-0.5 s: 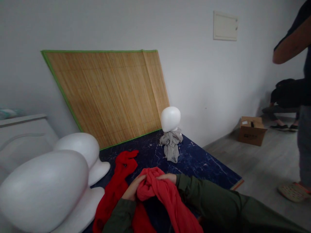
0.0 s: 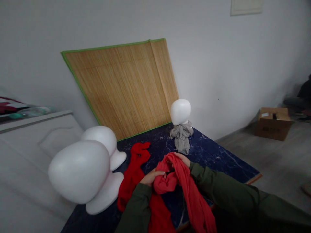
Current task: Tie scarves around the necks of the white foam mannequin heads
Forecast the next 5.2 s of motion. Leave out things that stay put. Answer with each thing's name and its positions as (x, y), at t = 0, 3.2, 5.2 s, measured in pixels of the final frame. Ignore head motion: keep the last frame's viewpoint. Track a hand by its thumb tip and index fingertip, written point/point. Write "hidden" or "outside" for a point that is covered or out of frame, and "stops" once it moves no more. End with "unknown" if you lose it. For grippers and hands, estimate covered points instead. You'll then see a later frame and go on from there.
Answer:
coral pink scarf: (183, 179) (217, 190) (154, 118)
white foam mannequin head: (85, 175) (124, 163) (172, 156)
left hand: (164, 172)/(165, 171) (143, 189)/(141, 183) (124, 125)/(125, 123)
right hand: (173, 153)/(166, 159) (217, 170)/(223, 188) (176, 110)/(176, 110)

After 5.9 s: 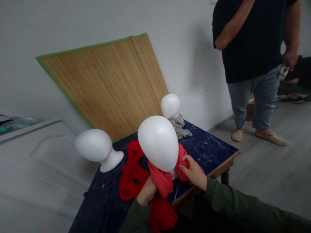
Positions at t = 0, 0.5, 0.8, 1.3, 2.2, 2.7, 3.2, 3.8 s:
coral pink scarf: (164, 182) (169, 177) (172, 175) (179, 174) (187, 135) (186, 135) (184, 133) (184, 133)
deep red scarf: (134, 179) (134, 179) (134, 179) (134, 179) (134, 179) (144, 182) (147, 181) (154, 171)
white foam mannequin head: (159, 146) (159, 146) (159, 146) (156, 147) (177, 117) (181, 115) stops
left hand: (168, 173)/(170, 166) (172, 173)/(175, 166) (175, 170)/(178, 163) (173, 174)/(167, 180) (151, 157)/(150, 152) (135, 166)/(133, 167) (141, 161)/(142, 158) (142, 158)/(144, 160)
right hand: (182, 167)/(182, 161) (171, 193)/(172, 177) (181, 183)/(179, 181) (188, 159)/(184, 161) (194, 130)/(193, 128) (194, 130)/(195, 124) (178, 144)/(176, 138) (161, 158)/(159, 160)

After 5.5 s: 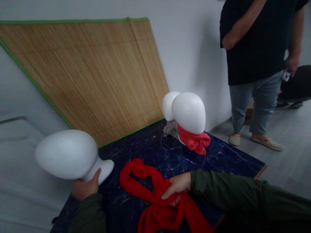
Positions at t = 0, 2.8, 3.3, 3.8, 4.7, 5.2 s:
deep red scarf: (161, 197) outside (157, 126) (180, 186) outside (162, 227)
right hand: (163, 201)/(168, 204) outside (176, 128)/(173, 130) (189, 197)/(179, 177) outside (178, 177)/(171, 175)

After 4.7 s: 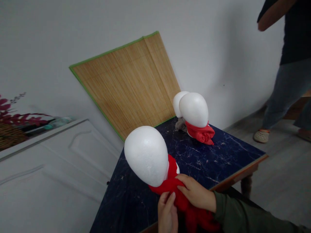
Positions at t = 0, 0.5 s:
left hand: (174, 194)/(171, 189) (151, 198)/(146, 185)
right hand: (178, 186)/(174, 188) (182, 159)/(178, 158)

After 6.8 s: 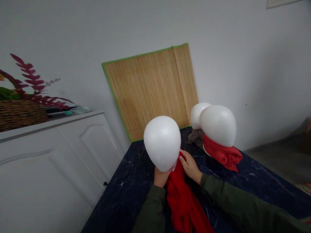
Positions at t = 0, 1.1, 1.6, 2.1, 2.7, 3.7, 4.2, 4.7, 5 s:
coral pink scarf: (223, 154) (223, 154) (223, 154) (223, 154) (223, 154) (223, 154) (218, 153) (218, 159) (204, 156)
deep red scarf: (181, 195) (184, 184) (181, 179) (176, 185) (179, 195) (189, 201) stops
white foam mannequin head: (218, 129) (218, 129) (218, 129) (218, 129) (218, 129) (218, 129) (216, 127) (204, 132) (199, 127)
white foam mannequin head: (163, 145) (143, 144) (129, 144) (131, 140) stops
left hand: (173, 166)/(167, 157) (134, 160)/(139, 156) (134, 158)/(122, 158) (134, 156)/(122, 156) (155, 165)/(153, 161) (177, 169)/(176, 160) (182, 173)/(182, 165) (185, 175)/(185, 167) (193, 182)/(192, 168)
right hand: (181, 157)/(177, 150) (193, 157)/(189, 152) (181, 170)/(180, 173) (180, 191)/(179, 193) (178, 193)/(180, 194) (242, 139)/(239, 138) (226, 143)/(225, 147) (225, 147)/(224, 148) (215, 149)/(215, 149)

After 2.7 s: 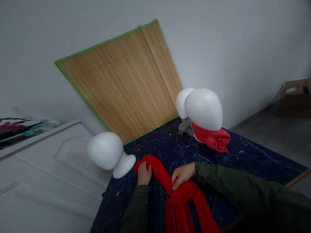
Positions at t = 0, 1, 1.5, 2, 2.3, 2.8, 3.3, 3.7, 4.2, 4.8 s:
coral pink scarf: (213, 138) (213, 138) (208, 139) (208, 145) (194, 146) (170, 155) (183, 186) (186, 189) (185, 185) (181, 177)
deep red scarf: (175, 192) (180, 205) stops
white foam mannequin head: (204, 113) (204, 113) (201, 114) (190, 121) (184, 117) (169, 128) (159, 149) (161, 150) (140, 157) (100, 177)
left hand: (149, 165)/(146, 162) (169, 165)/(167, 156) (175, 169)/(175, 160) (178, 170)/(178, 162) (187, 175)/(184, 161) (158, 162)/(157, 158) (144, 162)/(142, 156) (162, 175)/(157, 159) (144, 173)/(135, 164) (112, 193)/(104, 190)
right hand: (173, 191)/(176, 191) (229, 120)/(226, 119) (214, 127)/(214, 131) (213, 132)/(213, 133) (204, 137)/(204, 136) (187, 149)/(186, 149) (181, 161)/(181, 164) (180, 165)/(176, 166) (184, 164)/(179, 162) (178, 168)/(184, 177)

